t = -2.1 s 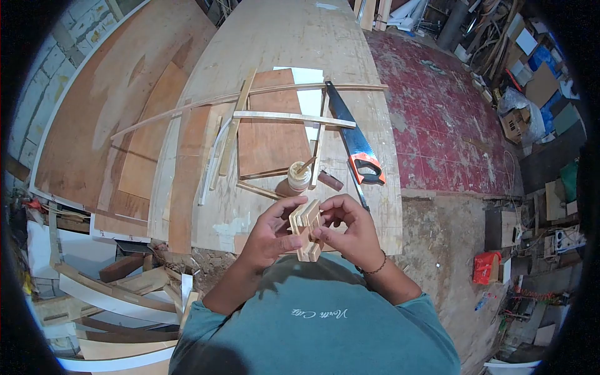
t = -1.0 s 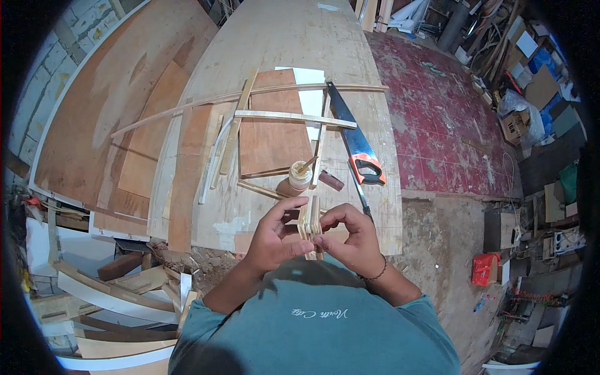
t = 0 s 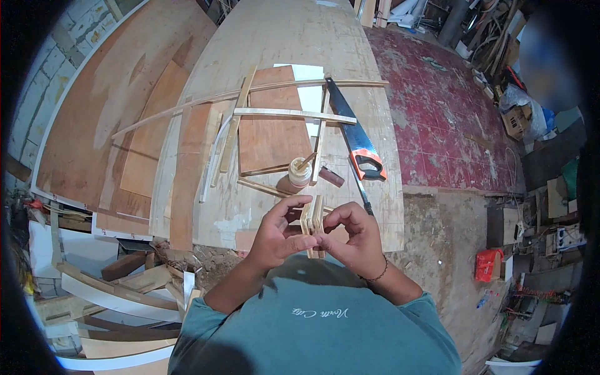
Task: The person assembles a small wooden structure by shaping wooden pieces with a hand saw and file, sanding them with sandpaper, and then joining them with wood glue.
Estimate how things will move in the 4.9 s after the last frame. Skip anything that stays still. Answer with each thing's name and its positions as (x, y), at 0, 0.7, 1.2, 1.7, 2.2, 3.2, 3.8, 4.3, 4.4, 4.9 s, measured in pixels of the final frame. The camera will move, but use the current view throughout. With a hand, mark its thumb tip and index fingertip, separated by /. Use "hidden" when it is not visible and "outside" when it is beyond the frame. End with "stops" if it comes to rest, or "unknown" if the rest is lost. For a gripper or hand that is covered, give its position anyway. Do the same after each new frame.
small plywood frame assembly: (311, 226) (303, 215) (309, 222) (308, 224) (307, 218) (312, 209) stops
small plywood block: hidden (306, 228) (316, 236) (318, 237) (308, 233) (313, 220) (317, 219) (319, 213) stops
left hand: (315, 240)/(308, 197) (304, 249)/(279, 189) (315, 256)/(290, 200) (314, 258)/(286, 193) (307, 246)/(277, 185) (312, 226)/(292, 183) (299, 217)/(297, 185) (309, 214)/(303, 184) (308, 213)/(302, 184) (311, 210)/(309, 185)
right hand: (319, 238)/(329, 223) (317, 250)/(321, 211) (316, 248)/(315, 228) (317, 246)/(315, 226) (327, 252)/(340, 183) (323, 225)/(332, 179) (322, 225)/(317, 201) (321, 222)/(319, 208) (321, 220)/(319, 207) (325, 224)/(324, 209)

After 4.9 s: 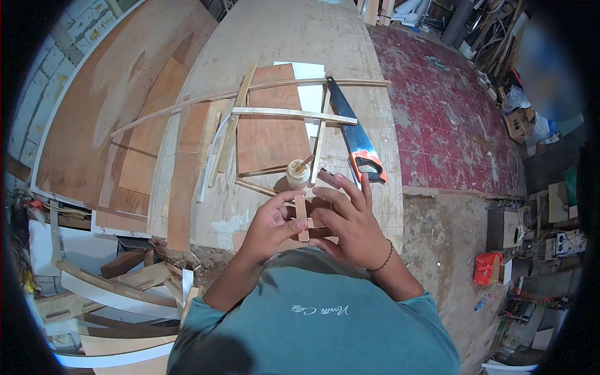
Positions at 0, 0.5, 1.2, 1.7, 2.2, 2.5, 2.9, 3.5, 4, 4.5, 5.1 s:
small plywood frame assembly: (308, 217) (308, 217) (307, 213) (309, 210) (320, 218) (322, 220) (324, 221) (320, 220) (318, 219) (321, 218) (323, 215)
left hand: (305, 220)/(304, 193) (305, 223)/(300, 196) (303, 217)/(300, 191) (298, 218)/(289, 186) (321, 247)/(316, 214) (314, 251)/(317, 221) (314, 249)/(318, 227) (314, 241)/(316, 226) (317, 248)/(309, 220) (323, 252)/(316, 226) (319, 243)/(316, 218)
right hand: (319, 235)/(318, 220) (321, 231)/(315, 216) (313, 238)/(313, 215) (325, 248)/(330, 185) (326, 247)/(342, 180) (321, 257)/(338, 186) (321, 255)/(335, 188) unknown

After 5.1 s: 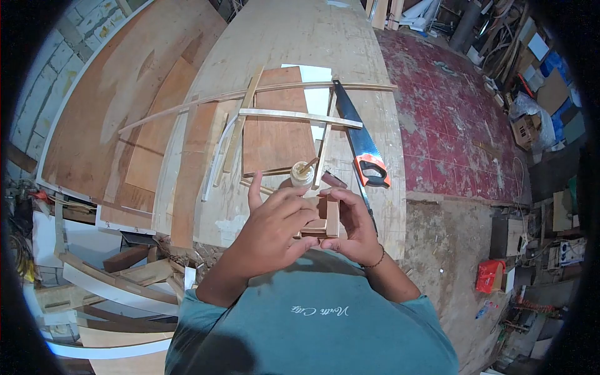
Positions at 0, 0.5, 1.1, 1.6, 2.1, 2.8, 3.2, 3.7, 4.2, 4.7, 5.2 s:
small plywood frame assembly: (322, 216) (321, 212) (306, 202) (307, 207) (308, 207) (311, 204) (312, 203) (312, 203) (307, 200) (303, 214) (306, 193)
small plywood block: (316, 225) (321, 220) (308, 216) (312, 220) (311, 220) (316, 216) (318, 216) (317, 220) (381, 219) (362, 213) (347, 221)
left hand: (316, 243)/(314, 218) (320, 243)/(315, 196) (292, 203)/(305, 192) (303, 203)/(313, 197) (303, 200)/(314, 198) (308, 196)/(320, 196) (310, 196)/(321, 196) (308, 196)/(319, 197) (281, 194)/(306, 195) (274, 198)/(307, 201) (275, 189)/(308, 191)
right hand: (321, 250)/(331, 192) (325, 247)/(338, 189) (316, 228)/(314, 212) (315, 231)/(314, 220) (313, 230)/(315, 221) (316, 223)/(317, 215) (317, 223)/(317, 216) (316, 224)/(316, 218) (370, 226)/(380, 207) (354, 223)/(358, 204) (322, 225)/(331, 203)

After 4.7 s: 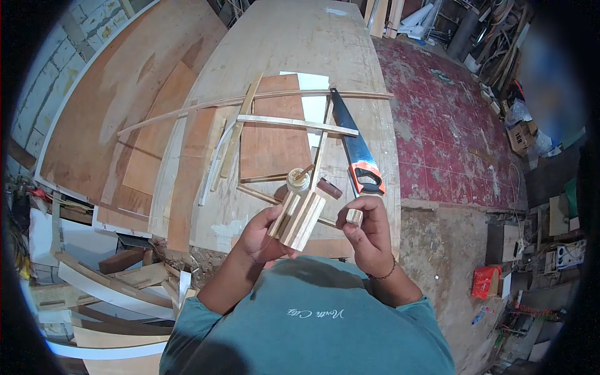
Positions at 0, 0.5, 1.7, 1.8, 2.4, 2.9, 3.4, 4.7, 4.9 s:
small plywood frame assembly: (298, 218) (301, 198) (293, 189) (293, 190) (299, 205) (307, 213) (314, 216) (326, 227) (326, 229)
small plywood block: (354, 217) (340, 225) (310, 205) (309, 204) (314, 209) (318, 226) (318, 230) (325, 248) (326, 249)
left hand: (270, 202)/(302, 206) (272, 194)/(303, 196) (289, 211)/(284, 192) (292, 217)/(283, 200) (302, 236)/(284, 216) (302, 242)/(287, 219) (312, 247)/(301, 209) (314, 247)/(315, 212) (311, 245)/(317, 215)
right hand: (347, 227)/(351, 208) (316, 228)/(324, 207) (321, 225)/(304, 210) (316, 227)/(306, 207) (314, 225)/(328, 197) (325, 238)/(320, 201) (323, 241)/(327, 206) (333, 252)/(334, 242) (332, 253)/(333, 242)

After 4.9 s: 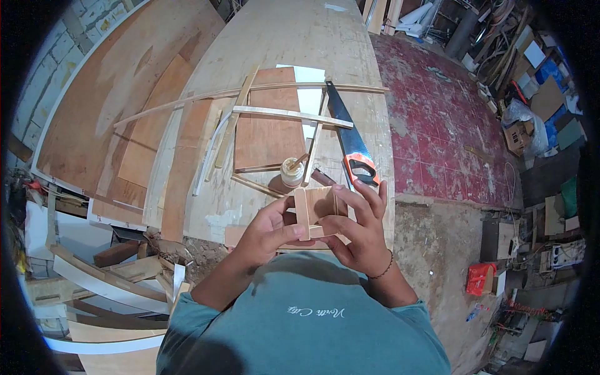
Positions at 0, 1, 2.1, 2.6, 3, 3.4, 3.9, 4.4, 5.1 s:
small plywood frame assembly: (319, 211) (238, 193) (271, 199) (306, 212) (314, 216) (313, 213) (315, 213) (314, 211) (310, 207)
small plywood block: (318, 232) (237, 205) (256, 207) (293, 215) (301, 218) (296, 215) (298, 215) (297, 214) (296, 209)
small plywood block: hidden (303, 200) (295, 191) (328, 210) (333, 216) (330, 211) (333, 213) (331, 212) (325, 208)
left hand: (303, 226)/(309, 198) (215, 199)/(233, 193) (241, 186)/(264, 185) (298, 217)/(302, 193) (305, 221)/(310, 196) (299, 214)/(309, 195) (296, 209)/(314, 194) (289, 193)/(314, 192) (303, 208)/(309, 191)
right hand: (325, 236)/(325, 224) (300, 198)/(302, 192) (297, 190)/(294, 179) (333, 211)/(330, 198) (335, 214)/(334, 201) (336, 208)/(331, 197) (340, 207)/(333, 195) (343, 204)/(336, 193) (327, 207)/(324, 193)

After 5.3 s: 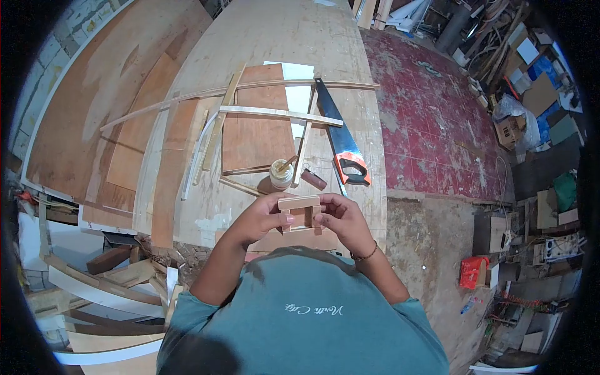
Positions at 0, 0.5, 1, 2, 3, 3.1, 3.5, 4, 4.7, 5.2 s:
small plywood frame assembly: (300, 216) (299, 209) (301, 220) (243, 202) (241, 209) (243, 210) (237, 211) hidden hidden hidden
small plywood block: (286, 218) (289, 217) (282, 212) (265, 203) (268, 201) (267, 202) (257, 203) (241, 209) (240, 216) (235, 219)
small plywood block: (316, 216) (309, 202) (314, 195) (291, 199) (282, 193) (281, 193) (275, 192) (260, 205) (252, 214) (245, 217)
left hand: (293, 216)/(298, 200) (291, 208)/(295, 198) (282, 213)/(305, 207) (223, 201)/(250, 188) (235, 201)/(243, 201) (239, 204)/(244, 204) (249, 200)/(253, 192) (238, 208)/(245, 196) (242, 220)/(241, 201) (239, 220)/(234, 203)
right hand: (316, 217)/(314, 201) (307, 209)/(306, 201) (314, 201)/(314, 196) (270, 209)/(282, 204) (272, 203)/(272, 193) (271, 203)/(272, 195) (263, 202)/(269, 195) (266, 199)/(264, 198) (258, 215)/(251, 209) (251, 216)/(249, 214)

